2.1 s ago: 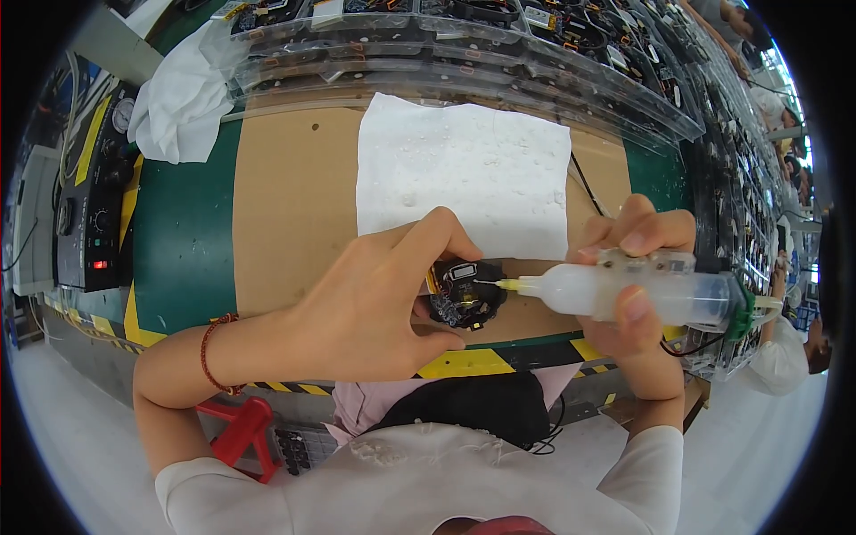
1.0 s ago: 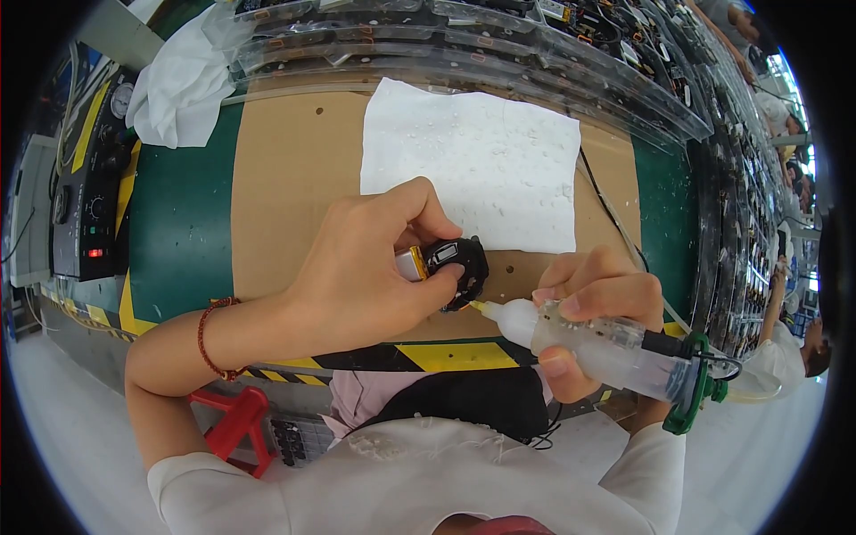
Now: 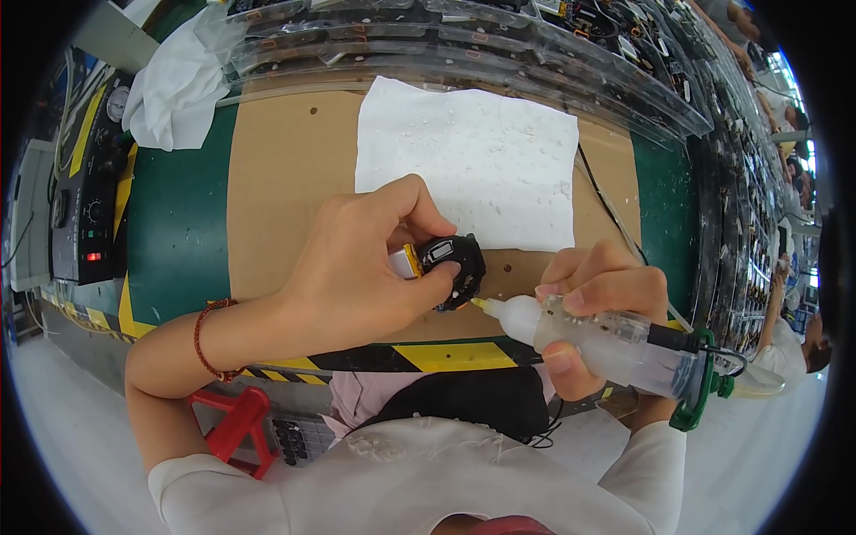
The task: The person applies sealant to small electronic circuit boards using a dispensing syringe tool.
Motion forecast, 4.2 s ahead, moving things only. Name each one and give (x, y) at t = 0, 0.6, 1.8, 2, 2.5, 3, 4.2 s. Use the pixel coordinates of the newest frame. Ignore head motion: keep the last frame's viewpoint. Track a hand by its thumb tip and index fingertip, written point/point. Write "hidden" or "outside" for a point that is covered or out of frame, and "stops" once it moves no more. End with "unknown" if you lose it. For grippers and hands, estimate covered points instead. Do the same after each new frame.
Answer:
translucent sealant syringe with green cap: (611, 348) (610, 347) (615, 346) (613, 348) (621, 344) (616, 322) (618, 315)
right hand: (532, 359)/(578, 295) (535, 359)/(576, 286) (532, 358)/(576, 287) (536, 364)/(578, 295) (544, 365)/(589, 295) (542, 325)/(598, 266) (544, 318)/(597, 256)

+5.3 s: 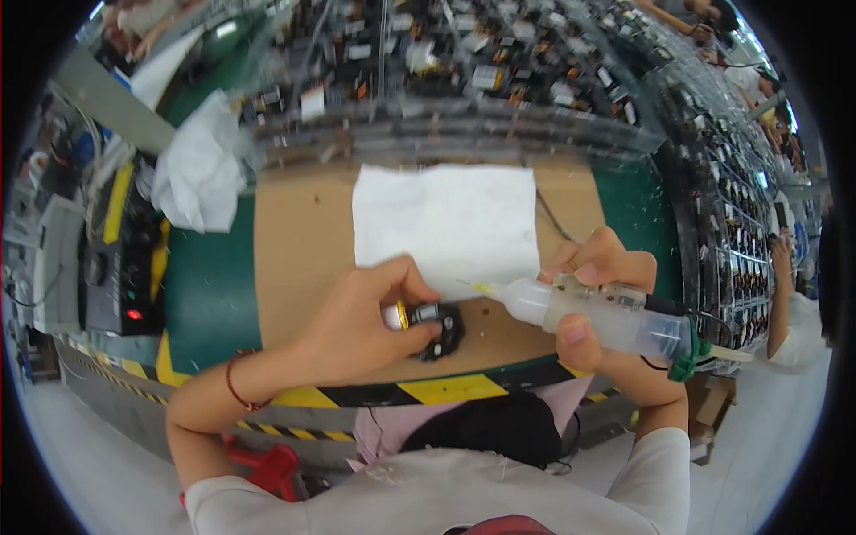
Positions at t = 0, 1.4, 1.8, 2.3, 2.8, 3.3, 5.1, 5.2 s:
translucent sealant syringe with green cap: (602, 318) (565, 258) (567, 257) (570, 259) (587, 258) (594, 263) (619, 302) (603, 329)
round black circuit module with battery: hidden (297, 47) outside (442, 322) (461, 358) (455, 354) (457, 325) (458, 322)
left hand: (429, 336)/(424, 307) (306, 48)/(273, 49) outside (434, 316)/(423, 274) (452, 360)/(470, 336) (452, 352)/(481, 335) (463, 363)/(437, 297) (463, 362)/(436, 296)
right hand: (554, 328)/(591, 272) (517, 250)/(539, 222) (517, 247)/(542, 221) (527, 245)/(553, 220) (541, 243)/(571, 215) (559, 250)/(583, 218) (590, 301)/(607, 244) (576, 348)/(592, 278)

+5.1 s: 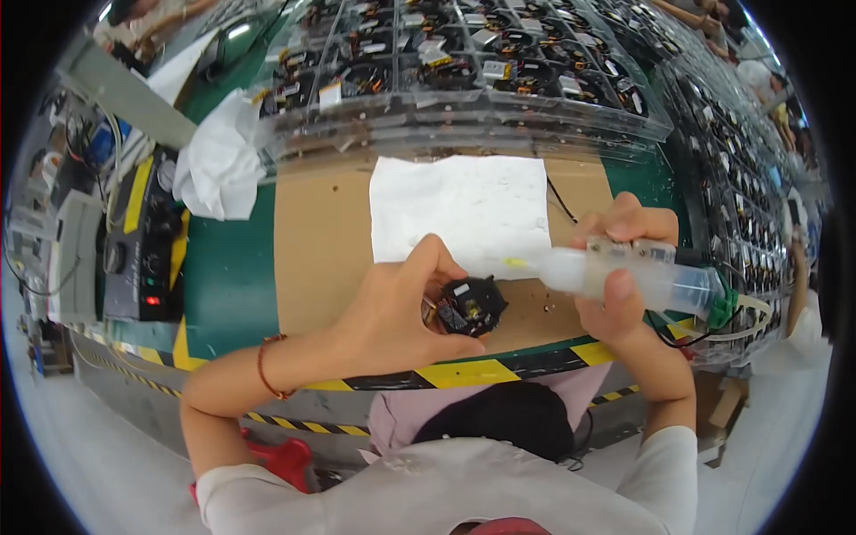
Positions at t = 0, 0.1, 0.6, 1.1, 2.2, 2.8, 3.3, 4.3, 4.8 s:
translucent sealant syringe with green cap: (629, 277) (613, 302) (573, 340) (545, 379) (553, 368) (627, 261) (603, 229) (597, 241) (587, 246)
round black circuit module with battery: (471, 306) (471, 304) (474, 307) (473, 302) (485, 304) (469, 303) (453, 304) (447, 315) (456, 322)
left hand: (477, 345)/(451, 278) (477, 345)/(450, 278) (480, 346)/(461, 281) (477, 338)/(454, 281) (498, 336)/(468, 279) (478, 330)/(456, 276) (461, 340)/(441, 279) (454, 349)/(445, 285) (461, 359)/(448, 290)
right hand: (599, 275)/(615, 221) (586, 320)/(600, 254) (514, 365)/(546, 305) (500, 391)/(530, 352) (524, 367)/(546, 342) (628, 256)/(633, 214) (565, 221)/(573, 196) (545, 230)/(576, 203) (537, 238)/(562, 207)

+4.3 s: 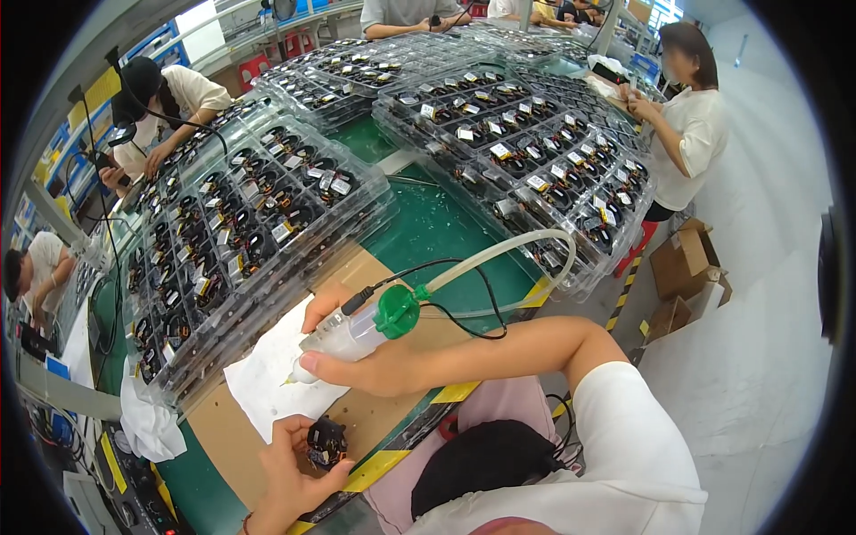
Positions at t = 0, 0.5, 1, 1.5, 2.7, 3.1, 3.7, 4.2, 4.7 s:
translucent sealant syringe with green cap: (350, 337) (353, 342) (349, 341) (350, 353) (380, 416) (376, 422) (369, 438) (387, 464) (393, 465)
left hand: (349, 462)/(310, 425) (365, 463)/(317, 426) (359, 459)/(316, 424) (357, 472)/(324, 430) (359, 451)/(316, 428) stops
right hand: (306, 363)/(312, 329) (315, 367)/(316, 334) (313, 366)/(313, 333) (315, 378)/(313, 344) (348, 430)/(327, 398) (370, 447)/(346, 410) (369, 463)/(339, 431) (375, 479)/(365, 465) (382, 479)/(377, 475)

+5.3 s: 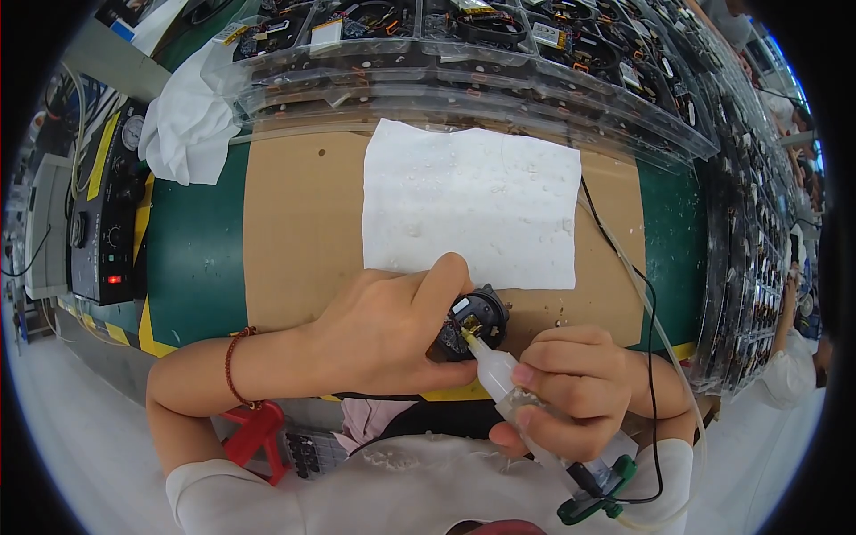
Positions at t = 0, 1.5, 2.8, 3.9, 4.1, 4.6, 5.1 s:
translucent sealant syringe with green cap: (543, 420) (621, 338) (622, 341) (612, 347) stops
left hand: (466, 359)/(454, 295) (472, 368)/(465, 290) (472, 360)/(472, 293) stops
right hand: (489, 435)/(528, 422) (566, 365)/(601, 294) (571, 360)/(608, 294) (550, 376)/(596, 303) (547, 372)/(594, 302) (535, 374)/(583, 305) (549, 372)/(594, 303)

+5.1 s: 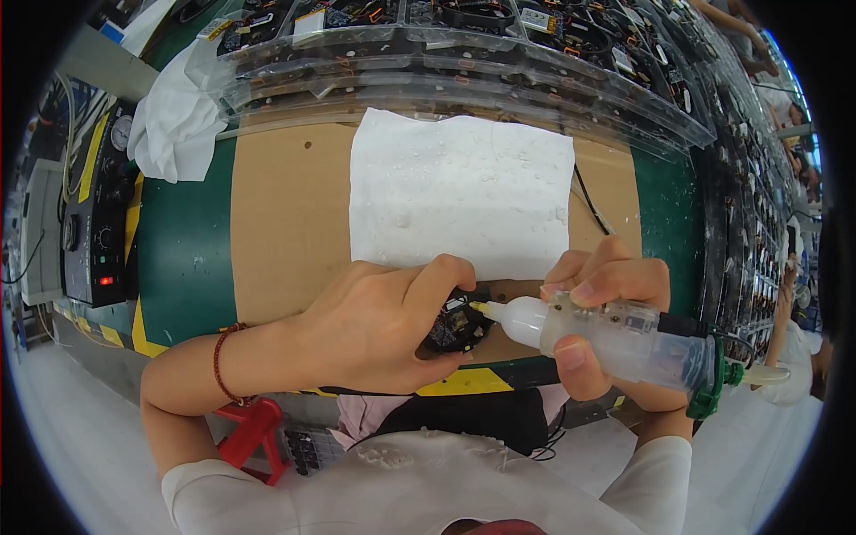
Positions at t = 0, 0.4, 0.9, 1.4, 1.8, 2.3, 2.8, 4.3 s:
translucent sealant syringe with green cap: (606, 342) (611, 341) (635, 347) (608, 370) (598, 367) (600, 364) (599, 360) (604, 355)
round black circuit module with battery: (456, 324) (457, 322) (456, 310) (450, 294) stops
left hand: (452, 351)/(464, 285) (454, 351)/(463, 284) (460, 346)/(455, 277) (451, 303)/(432, 264) stops
right hand: (545, 368)/(592, 295) (551, 368)/(597, 292) (588, 380)/(631, 294) (546, 402)/(605, 325) (533, 379)/(574, 315) (537, 377)/(583, 314) (542, 377)/(581, 310) (535, 388)/(582, 313)

